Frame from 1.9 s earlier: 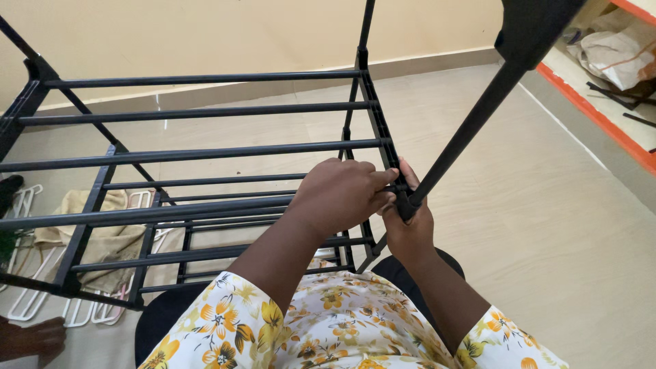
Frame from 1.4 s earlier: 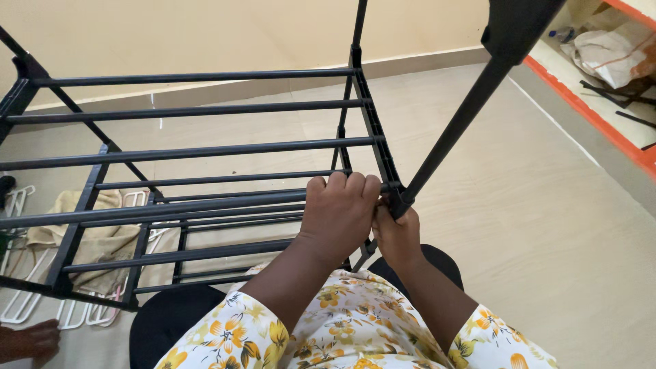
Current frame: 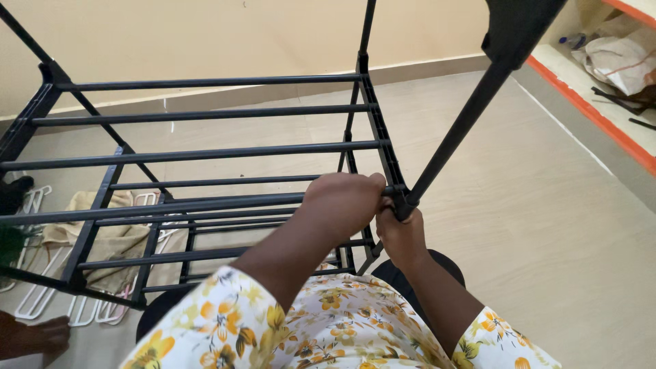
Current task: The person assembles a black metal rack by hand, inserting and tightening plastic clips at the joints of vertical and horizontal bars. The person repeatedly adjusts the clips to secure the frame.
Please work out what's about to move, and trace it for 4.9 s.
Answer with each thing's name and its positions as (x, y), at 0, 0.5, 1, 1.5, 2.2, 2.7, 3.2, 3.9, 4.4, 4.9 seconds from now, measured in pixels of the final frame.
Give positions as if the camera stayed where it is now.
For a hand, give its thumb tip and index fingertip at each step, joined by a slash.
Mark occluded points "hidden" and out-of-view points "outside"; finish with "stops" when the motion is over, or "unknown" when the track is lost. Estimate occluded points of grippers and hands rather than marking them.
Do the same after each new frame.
left hand: (375, 200)/(369, 198) (363, 211)/(376, 183) (371, 199)/(363, 193) (362, 202)/(363, 198) (367, 215)/(380, 181) (373, 215)/(382, 179) stops
right hand: (383, 207)/(377, 215) (380, 207)/(373, 205) (381, 207)/(374, 211) (380, 206)/(371, 201) (387, 212)/(426, 175) (390, 214)/(419, 175) (383, 209)/(411, 173) stops

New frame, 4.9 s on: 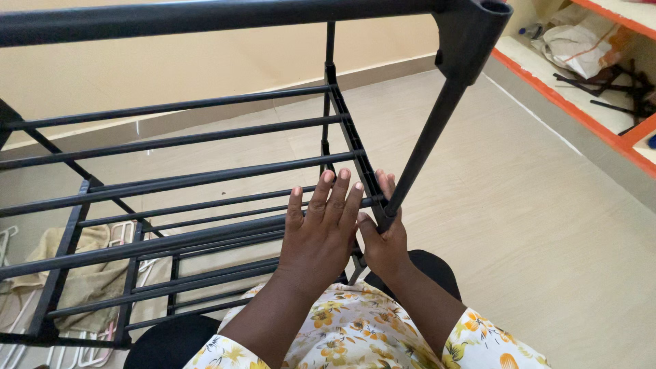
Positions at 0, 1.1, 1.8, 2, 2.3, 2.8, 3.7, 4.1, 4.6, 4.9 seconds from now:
black metal rack: (205, 178) (205, 177) (204, 180) (205, 181) (206, 179) (204, 181) (195, 189) (189, 194) stops
left hand: (354, 223)/(357, 186) (356, 217)/(355, 188) (364, 210)/(342, 210) (359, 210)/(341, 211) (364, 211)/(347, 212) (348, 197)/(344, 167) (333, 179)/(340, 163) (333, 179)/(340, 176) (327, 186)/(335, 182) (337, 190)/(335, 184)
right hand: (361, 216)/(384, 179) (363, 214)/(381, 177) (365, 214)/(382, 180) (363, 215)/(382, 180) (368, 212)/(385, 181) (361, 217)/(380, 181) (363, 171)/(356, 178) (348, 169)/(343, 167) (355, 193)/(344, 164) (354, 190)/(344, 166)

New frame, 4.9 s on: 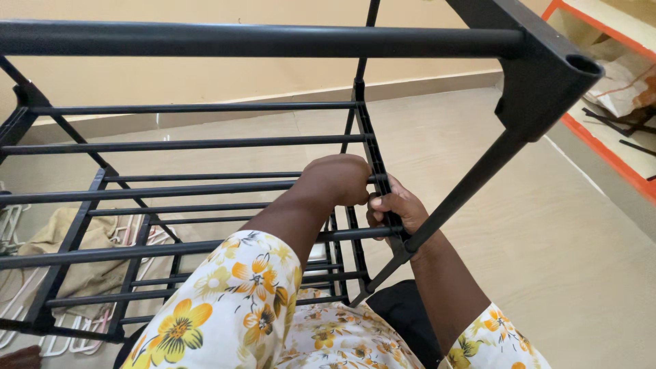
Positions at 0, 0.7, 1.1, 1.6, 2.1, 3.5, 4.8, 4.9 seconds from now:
black metal rack: (217, 188) (223, 188) (222, 149) (232, 147) (229, 149) (240, 136) (234, 137) (234, 137)
left hand: (357, 198)/(355, 191) (359, 166)/(356, 132) (360, 165)/(356, 152) (357, 150)/(360, 145) (361, 145)/(361, 132) (363, 159)/(366, 146) (372, 159)/(366, 138) (371, 158)/(365, 139)
right hand: (374, 199)/(365, 175) (378, 192)/(373, 168) (362, 149)/(361, 149) (360, 154)/(360, 144) (356, 155)/(358, 156) (359, 142)/(365, 151) (366, 145)/(371, 149) (368, 143)/(371, 146)

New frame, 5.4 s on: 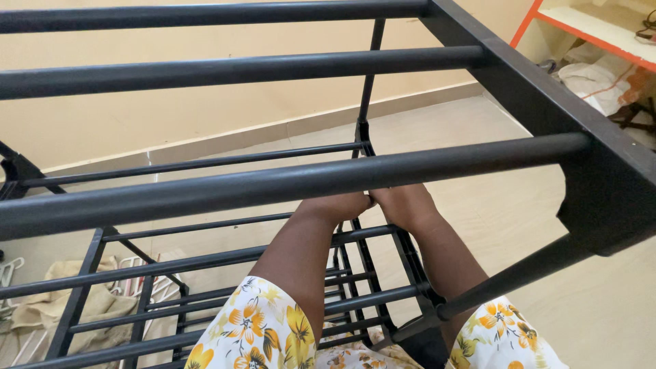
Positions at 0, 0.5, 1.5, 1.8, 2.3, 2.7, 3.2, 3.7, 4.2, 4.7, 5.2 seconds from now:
black metal rack: (228, 190) (227, 189) (228, 190) (227, 190) (228, 190) (227, 187) (220, 202) (224, 252) (230, 238) (232, 231) (234, 227)
left hand: (377, 194)/(366, 174) (378, 197)/(365, 143) (374, 200)/(366, 144) (375, 197)/(373, 145) (378, 197)/(367, 150) (372, 195)/(369, 160) (399, 247)/(385, 240) (393, 302)/(409, 264) (387, 296)/(407, 261) (406, 309)/(407, 257) (388, 278)/(411, 236)
right hand: (368, 180)/(371, 189) (365, 173)/(366, 169) (365, 173)/(387, 149) (368, 164)/(370, 182) (367, 175)/(377, 153) (363, 169)/(357, 173) (432, 225)/(397, 252) (467, 313)/(478, 242) (409, 279)/(428, 250) (413, 271)/(410, 237) (417, 251)/(411, 221)

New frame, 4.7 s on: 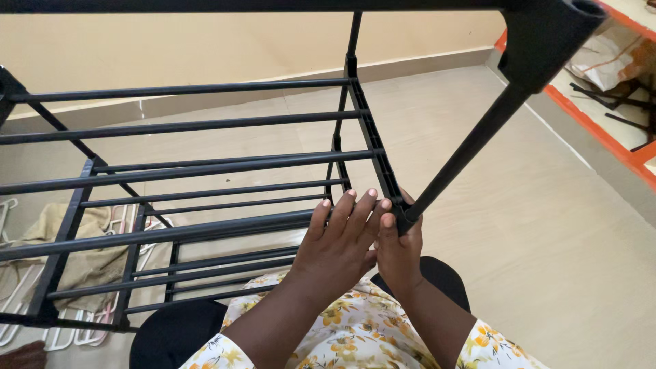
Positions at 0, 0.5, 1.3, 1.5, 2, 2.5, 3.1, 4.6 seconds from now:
black metal rack: (215, 168) (217, 165) (218, 170) (223, 170) (221, 168) (220, 166) (219, 168) (195, 178)
left hand: (378, 252)/(383, 202) (363, 223)/(388, 183) (373, 217)/(382, 182) (371, 216)/(379, 190) (372, 203)/(373, 195) (373, 202)/(373, 194) (373, 219)/(377, 196) (192, 236)/(174, 227)
right hand: (388, 218)/(389, 190) (394, 200)/(392, 176) (390, 206)/(393, 191) (387, 201)/(383, 206) (387, 196)/(379, 208) (385, 197)/(379, 203) (370, 231)/(382, 192) (220, 234)/(216, 217)

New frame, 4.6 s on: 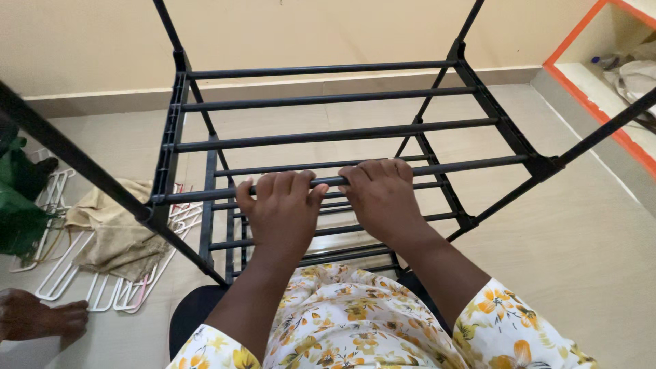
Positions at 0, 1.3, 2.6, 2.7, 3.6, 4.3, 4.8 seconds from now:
black metal rack: (333, 135) (385, 137) (392, 132) (392, 133) (393, 128) (386, 130) (387, 135)
left hand: (323, 186)/(309, 176) (258, 228)/(262, 193) (278, 225)/(247, 185) (278, 225)/(249, 188) (278, 222)/(253, 187) (279, 228)/(247, 186) (278, 228)/(254, 190)
right hand: (343, 189)/(343, 173) (273, 215)/(271, 200) (275, 212)/(278, 201) (272, 212)/(266, 193) (276, 215)/(282, 206) (275, 212)/(276, 202) (275, 220)/(283, 211)

